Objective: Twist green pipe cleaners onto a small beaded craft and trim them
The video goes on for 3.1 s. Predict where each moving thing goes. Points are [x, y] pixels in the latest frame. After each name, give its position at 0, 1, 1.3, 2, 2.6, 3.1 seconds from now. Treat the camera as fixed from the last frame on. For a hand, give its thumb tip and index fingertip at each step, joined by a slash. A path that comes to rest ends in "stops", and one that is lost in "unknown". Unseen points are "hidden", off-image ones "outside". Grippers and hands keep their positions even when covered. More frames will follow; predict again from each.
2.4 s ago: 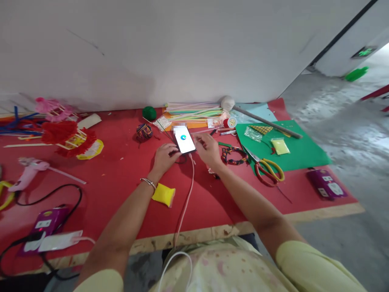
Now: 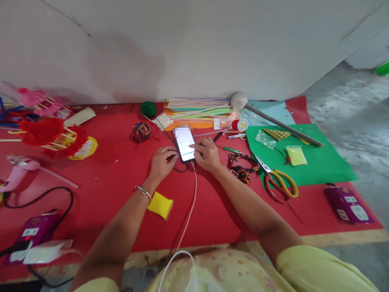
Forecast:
right hand: [197, 149]/[188, 147] [196, 150]/[188, 147] [196, 150]/[188, 147] [195, 151]/[187, 147] [198, 143]/[190, 139] [196, 138]/[188, 134]

